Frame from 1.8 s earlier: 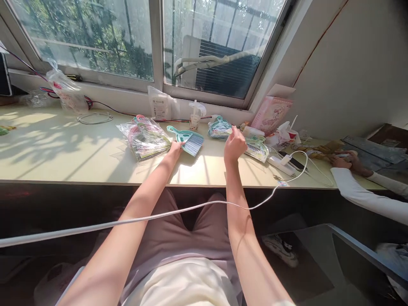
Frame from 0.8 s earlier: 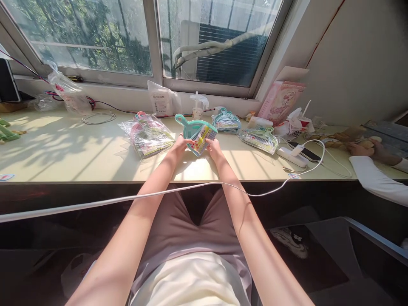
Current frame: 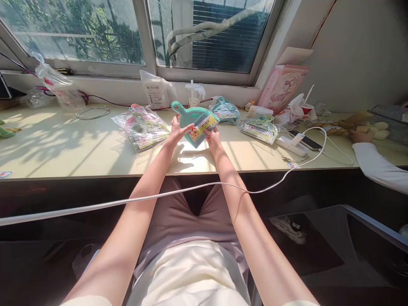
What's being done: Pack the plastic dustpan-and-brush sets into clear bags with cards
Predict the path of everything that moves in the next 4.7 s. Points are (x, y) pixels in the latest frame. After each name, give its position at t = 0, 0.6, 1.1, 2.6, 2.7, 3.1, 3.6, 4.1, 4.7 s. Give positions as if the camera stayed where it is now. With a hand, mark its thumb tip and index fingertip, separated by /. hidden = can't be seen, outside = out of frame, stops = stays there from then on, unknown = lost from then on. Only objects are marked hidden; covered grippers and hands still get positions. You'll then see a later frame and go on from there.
teal dustpan-and-brush set: (196, 122) (195, 126) (196, 134) (191, 128) (191, 127) (189, 125) (193, 119) (199, 118) (200, 120)
yellow printed card: (203, 128) (201, 130) (202, 135) (196, 130) (195, 130) (193, 129) (198, 126) (203, 126) (203, 128)
clear plastic bag: (139, 124) (142, 125) (152, 119) (168, 104) (170, 105) (179, 101) (189, 104) (196, 107) (199, 112)
left hand: (193, 123)/(182, 114) (165, 132)/(172, 134) (167, 131)/(172, 131) (174, 124)/(180, 121) (176, 125)/(183, 122) (178, 121)/(184, 118) (179, 109)/(181, 111) (199, 123)/(195, 123) (204, 128)/(201, 122)
right hand: (202, 128)/(206, 126) (202, 131)/(206, 128) (202, 135)/(207, 132) (197, 130)/(203, 127) (197, 130)/(202, 127) (196, 129)/(201, 128) (200, 126)/(203, 125) (205, 126)/(207, 125) (210, 125)/(210, 126)

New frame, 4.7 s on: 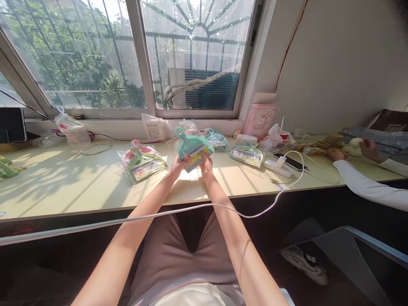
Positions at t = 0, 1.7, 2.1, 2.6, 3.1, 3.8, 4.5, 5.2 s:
teal dustpan-and-brush set: (193, 150) (196, 150) (194, 153) (190, 157) (201, 163) (207, 164) (201, 160) (192, 160)
yellow printed card: (196, 156) (199, 156) (198, 159) (194, 160) (204, 167) (208, 171) (203, 166) (193, 168)
clear plastic bag: (191, 144) (194, 147) (193, 153) (188, 158) (200, 163) (206, 164) (201, 160) (192, 160)
left hand: (195, 157)/(193, 151) (200, 162)/(196, 157) (198, 165)/(195, 161) (190, 164)/(188, 160) (200, 171)/(195, 167) (204, 175)/(201, 160) (195, 172)/(199, 162) (153, 177)/(150, 171)
right hand: (202, 153)/(203, 153) (200, 155)/(203, 151) (198, 157)/(203, 156) (200, 162)/(200, 161) (210, 166)/(216, 168) (214, 169)/(217, 165) (208, 166)/(211, 163) (201, 172)/(205, 164)

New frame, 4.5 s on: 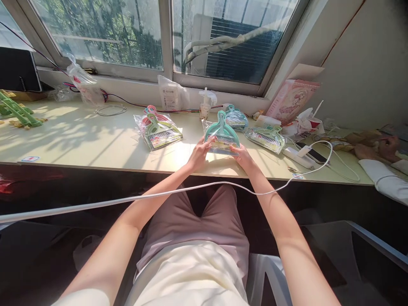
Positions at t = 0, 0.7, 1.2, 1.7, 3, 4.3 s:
teal dustpan-and-brush set: (222, 135) (210, 134) (171, 132) (162, 127) (157, 117) (157, 120)
yellow printed card: (222, 142) (210, 144) (172, 140) (166, 133) (163, 123) (159, 126)
clear plastic bag: (221, 135) (210, 134) (171, 132) (162, 127) (157, 117) (157, 120)
teal dustpan: (236, 118) (236, 118) (236, 118) (236, 118) (231, 118) (206, 119)
teal hand brush: (237, 120) (237, 120) (237, 120) (237, 120) (231, 118) (207, 120)
yellow printed card: hidden hidden hidden hidden (231, 125) (208, 131)
clear plastic bag: hidden hidden hidden hidden (230, 115) (188, 123)
left hand: (212, 147)/(217, 138) (168, 146)/(166, 140) (159, 133)/(157, 135) (142, 120)/(142, 120) (162, 117)/(155, 121) (205, 123)/(201, 118)
right hand: (226, 143)/(229, 140) (217, 148)/(221, 141) (181, 140)/(183, 133) (175, 134)/(175, 128) (243, 117)/(244, 116) (213, 133)/(214, 135)

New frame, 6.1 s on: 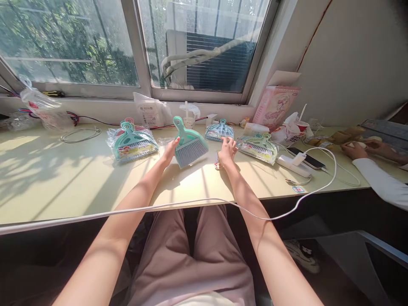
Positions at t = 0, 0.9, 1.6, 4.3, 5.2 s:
teal dustpan: (189, 144) (199, 154) (197, 162) (196, 155) (190, 146)
teal hand brush: (190, 148) (204, 155) (244, 172) (196, 158) (190, 150)
yellow printed card: (218, 162) hidden (220, 164) (220, 164) (229, 167)
left hand: (181, 136)/(185, 142) (199, 144)/(200, 143) (192, 145)/(188, 153) (191, 150)/(186, 147) (188, 146)/(183, 146)
right hand: (219, 149)/(219, 140) (199, 144)/(201, 143) (232, 162)/(239, 164) (222, 153)/(219, 151) (224, 155)/(226, 153)

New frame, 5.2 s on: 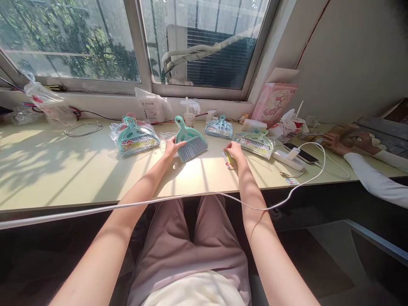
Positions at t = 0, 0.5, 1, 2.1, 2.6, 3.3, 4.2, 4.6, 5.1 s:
teal dustpan: (190, 141) (192, 141) (197, 139) (197, 140) (195, 138) (205, 142) (199, 149) (198, 141) (195, 143)
teal hand brush: (191, 144) (194, 144) (199, 141) (198, 142) (197, 140) (206, 143) (201, 149) (200, 142) (196, 143)
yellow printed card: (228, 160) (216, 152) (201, 148) (200, 148) (199, 144) (210, 144) (204, 150) (204, 144) (201, 147)
clear plastic bag: (167, 139) (167, 139) (167, 139) (167, 139) (167, 139) (173, 138) (172, 135) (174, 120) (185, 126)
left hand: (188, 141)/(183, 141) (189, 142)/(184, 138) (199, 146)/(191, 137) (195, 148)/(189, 136) (196, 145)/(187, 136) (181, 148)/(182, 147) (173, 141)/(177, 142) (185, 138)/(185, 141) (193, 145)/(191, 147)
right hand: (223, 150)/(225, 148) (212, 136)/(213, 140) (211, 138)/(212, 139) (210, 138)/(214, 139) (199, 144)/(200, 144) (210, 146)/(211, 143) (206, 152)/(208, 147) (203, 146)/(206, 143) (201, 149)/(202, 145)

